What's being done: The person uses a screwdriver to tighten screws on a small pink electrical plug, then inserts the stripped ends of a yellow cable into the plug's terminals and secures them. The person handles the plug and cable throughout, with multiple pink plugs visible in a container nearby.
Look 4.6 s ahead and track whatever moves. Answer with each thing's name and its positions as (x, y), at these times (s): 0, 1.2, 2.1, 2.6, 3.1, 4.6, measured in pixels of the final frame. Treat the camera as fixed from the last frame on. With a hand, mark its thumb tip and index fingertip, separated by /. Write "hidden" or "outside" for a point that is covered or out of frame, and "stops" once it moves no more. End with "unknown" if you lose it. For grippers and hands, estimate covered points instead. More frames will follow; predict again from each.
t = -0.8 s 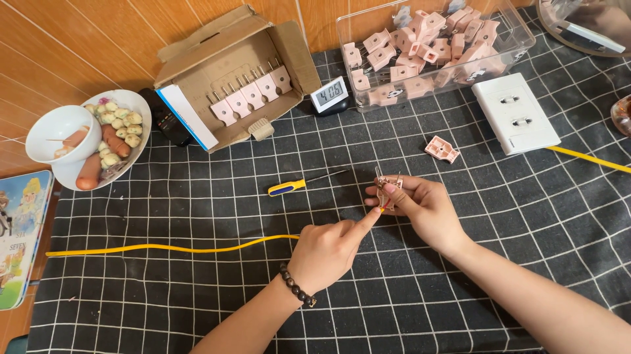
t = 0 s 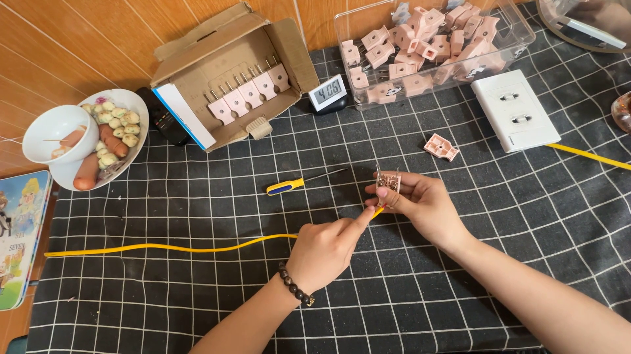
open pink plug with metal pins: (388, 188) (391, 184) (389, 185) (389, 187) (388, 190) (370, 212)
left hand: (347, 229)/(370, 210) (354, 228)/(374, 208) (353, 226)/(376, 207) (350, 230)/(376, 210) (350, 231)/(380, 211) (353, 208)/(351, 197)
right hand: (381, 192)/(373, 178) (382, 184)/(377, 168) (375, 195)/(373, 168) (379, 190)/(374, 173) (382, 185)/(370, 179) (364, 207)/(350, 209)

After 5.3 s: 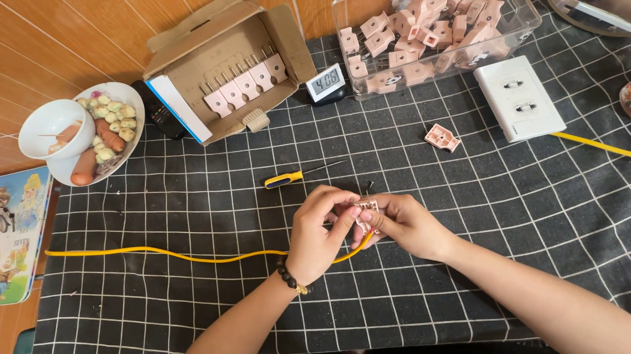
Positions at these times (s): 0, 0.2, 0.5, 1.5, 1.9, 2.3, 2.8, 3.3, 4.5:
open pink plug with metal pins: (367, 214) (366, 215) (366, 217) (366, 216) (363, 218) (363, 220) (362, 221) (375, 195) (379, 191)
yellow cable: (213, 261) (213, 260) (214, 261) (214, 261) (213, 263) (211, 262) (211, 264) (210, 243) (204, 272)
left hand: (357, 206)/(356, 197) (358, 208)/(357, 197) (357, 206)/(358, 195) (358, 209)/(357, 198) (356, 205)/(356, 196) (357, 205)/(356, 198) (353, 206)/(353, 202) (358, 207)/(352, 206) (370, 223)/(374, 225)
right hand: (358, 215)/(344, 209) (357, 217)/(344, 210) (355, 222)/(344, 214) (353, 224)/(344, 219) (358, 214)/(340, 218) (362, 210)/(342, 221) (358, 219)/(344, 228) (369, 197)/(358, 195) (377, 189)/(364, 187)

